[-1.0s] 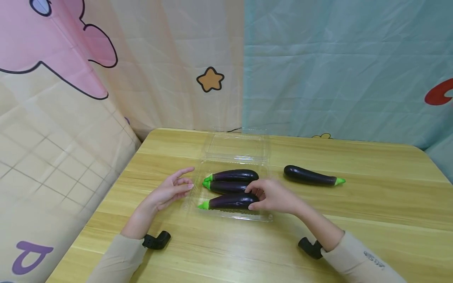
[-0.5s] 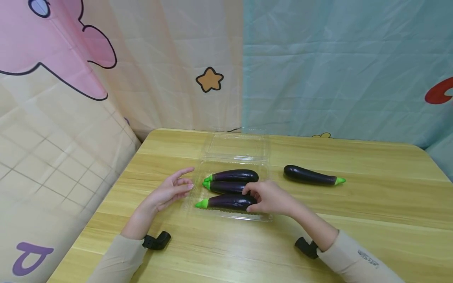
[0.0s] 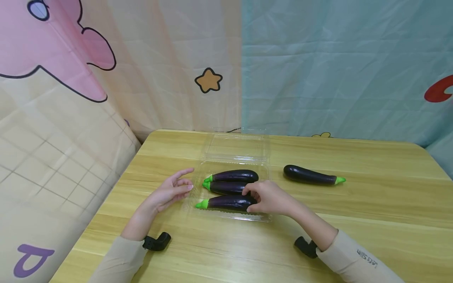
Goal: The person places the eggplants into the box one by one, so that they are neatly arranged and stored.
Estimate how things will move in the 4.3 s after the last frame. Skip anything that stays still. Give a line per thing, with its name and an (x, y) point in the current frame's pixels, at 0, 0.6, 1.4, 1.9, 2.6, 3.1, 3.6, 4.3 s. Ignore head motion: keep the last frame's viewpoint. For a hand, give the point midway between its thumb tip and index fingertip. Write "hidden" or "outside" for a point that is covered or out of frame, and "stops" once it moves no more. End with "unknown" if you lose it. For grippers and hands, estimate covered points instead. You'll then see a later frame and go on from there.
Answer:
right hand: (244, 205) (250, 196) (294, 188) (325, 179) (338, 174) (331, 174) (322, 175) (317, 176)

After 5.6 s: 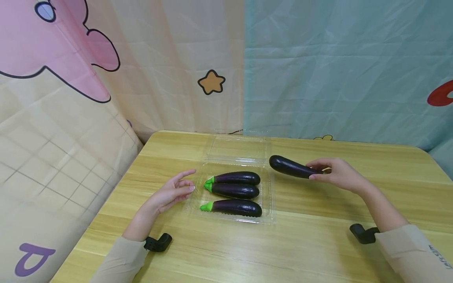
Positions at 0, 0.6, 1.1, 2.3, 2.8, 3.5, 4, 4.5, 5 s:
purple eggplant with green stem: (298, 171) (283, 171) (269, 171) (239, 178) (234, 179) stops
right hand: (307, 173) (294, 173) (279, 173) (246, 178) (241, 179) (240, 179) (241, 178) (253, 170) (267, 162)

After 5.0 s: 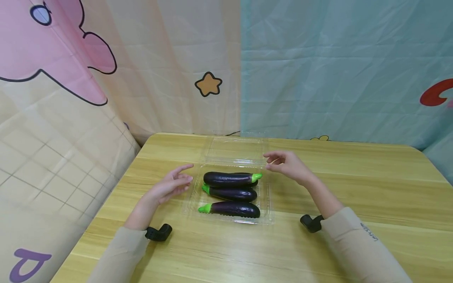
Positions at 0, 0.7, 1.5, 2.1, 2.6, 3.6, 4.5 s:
left hand: (190, 173) (193, 162) (197, 159) (197, 158) (197, 158) (195, 164) (194, 165)

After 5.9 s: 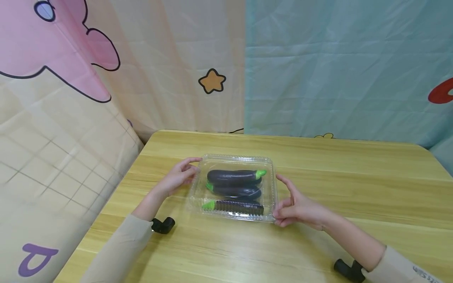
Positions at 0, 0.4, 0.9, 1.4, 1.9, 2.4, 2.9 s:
left hand: (198, 165) (193, 178) (191, 192) stops

